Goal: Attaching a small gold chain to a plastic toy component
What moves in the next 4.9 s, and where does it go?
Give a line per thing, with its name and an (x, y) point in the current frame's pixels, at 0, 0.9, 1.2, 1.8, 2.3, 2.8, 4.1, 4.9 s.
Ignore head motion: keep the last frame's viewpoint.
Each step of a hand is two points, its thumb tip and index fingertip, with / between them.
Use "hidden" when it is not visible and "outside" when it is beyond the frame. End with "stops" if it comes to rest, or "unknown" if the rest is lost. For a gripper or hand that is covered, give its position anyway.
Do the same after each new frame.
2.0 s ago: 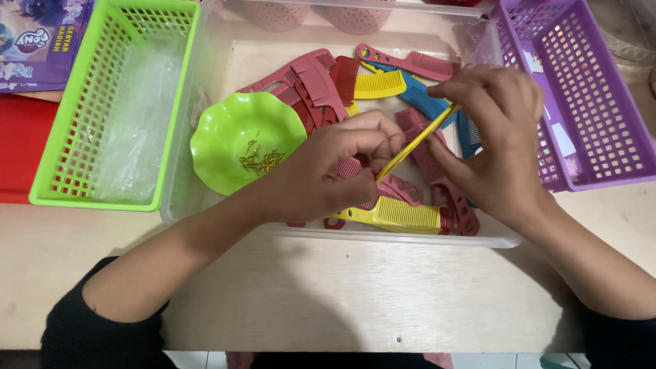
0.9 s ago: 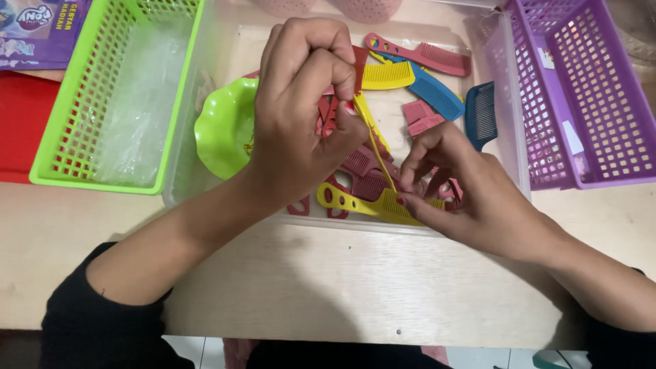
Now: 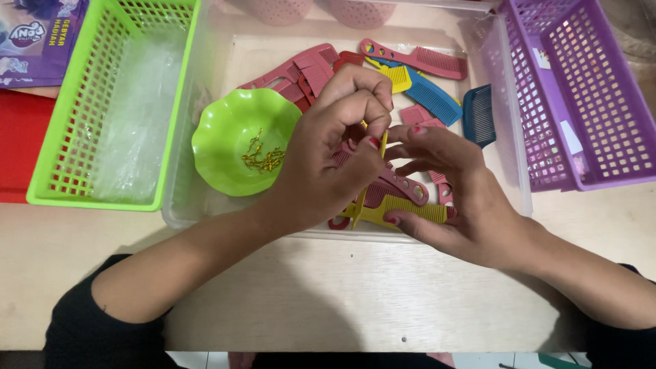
yellow plastic comb: (373, 169) (424, 196) (432, 211) (418, 213) (419, 200) (408, 200) (406, 206) (403, 200)
left hand: (373, 140)/(374, 148) (411, 190)/(412, 171) (424, 219)/(410, 190) (421, 212)/(422, 206) (392, 200)/(407, 201) (381, 192)/(381, 201) (376, 193)/(377, 206) (388, 199)/(388, 210)
right hand: (394, 219)/(420, 138) (399, 209)/(436, 180) (411, 219)/(417, 201) (412, 216)/(408, 191) (395, 200)/(406, 188) (387, 198)/(392, 196) (385, 206)/(390, 210) (393, 209)/(400, 209)

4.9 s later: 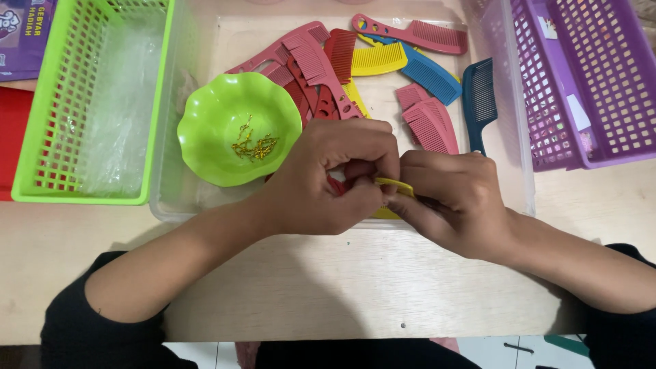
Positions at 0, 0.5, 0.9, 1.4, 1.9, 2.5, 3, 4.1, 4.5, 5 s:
yellow plastic comb: (398, 186) (390, 175) (394, 175) (396, 174) (390, 176) (389, 180) (384, 180) (409, 160) (410, 149) (389, 155)
left hand: (380, 185)/(380, 196) (365, 169)/(362, 179) (356, 172)/(359, 183) (369, 176)/(381, 185) (367, 173)/(361, 184) (357, 168)/(368, 186) (370, 177)/(350, 189) (379, 145)/(393, 146) (386, 139)/(387, 135) (358, 130)/(356, 143)
right hand: (387, 195)/(396, 194) (378, 188)/(396, 204) (384, 193)/(384, 207) (387, 189)/(415, 206) (382, 191)/(410, 208) (384, 194)/(411, 212) (380, 194)/(410, 213) (399, 177)/(410, 196) (399, 167)/(410, 184) (386, 176)/(398, 189)

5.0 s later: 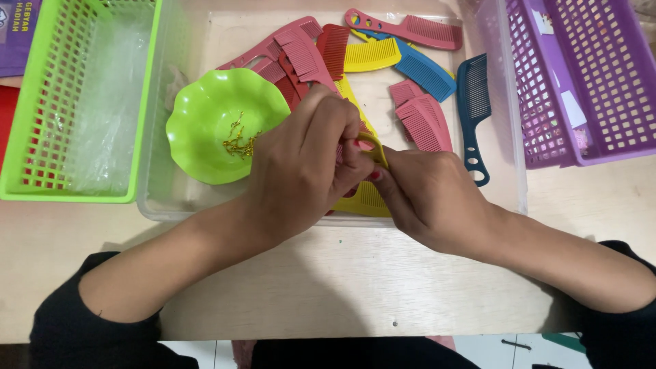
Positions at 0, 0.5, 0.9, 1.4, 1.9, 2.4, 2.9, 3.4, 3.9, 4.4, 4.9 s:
yellow plastic comb: (377, 153) (376, 143) (376, 142) (388, 150) (397, 150) (397, 148) (395, 166) (391, 163) (398, 171) stops
small gold chain: hidden hidden hidden hidden (374, 155) hidden hidden hidden (391, 161) (384, 162) (385, 164)
left hand: (344, 127)/(342, 140) (347, 128)/(341, 128) (343, 131)/(338, 131) (296, 103)/(298, 103) (364, 131)/(362, 133) (375, 161)/(372, 151) (370, 174)/(392, 153) (390, 190)/(383, 179) (391, 191)/(397, 183) (381, 177)/(386, 184) (381, 168)/(385, 178)
right hand: (376, 174)/(388, 186) (377, 168)/(386, 180) (379, 166)/(388, 180) (390, 169)/(380, 174) (392, 168)/(400, 184) (393, 169)/(406, 185) (385, 178)/(386, 168) (410, 170)/(426, 151) (411, 171)/(421, 166) (405, 171)/(411, 174) (413, 175)/(415, 182)

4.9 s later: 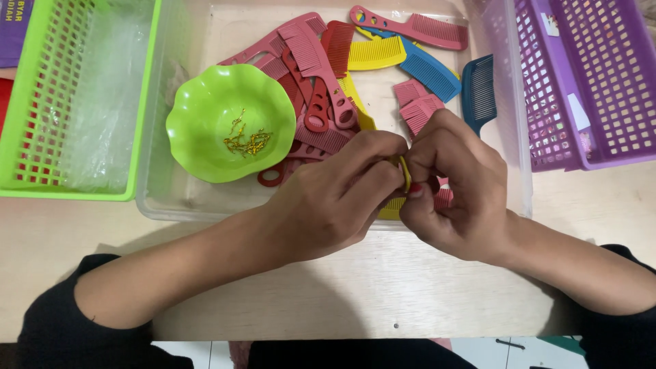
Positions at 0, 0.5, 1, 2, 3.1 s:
yellow plastic comb: (404, 172) (390, 145) (396, 188) (383, 183) (390, 186)
left hand: (389, 168)/(393, 179) (377, 158)/(384, 154) (369, 189)/(379, 180) (344, 179)/(374, 180) (346, 194)/(377, 202)
right hand: (421, 176)/(423, 183) (418, 196)/(422, 197) (400, 172)/(390, 173) (391, 190)/(373, 197) (374, 190)/(383, 179)

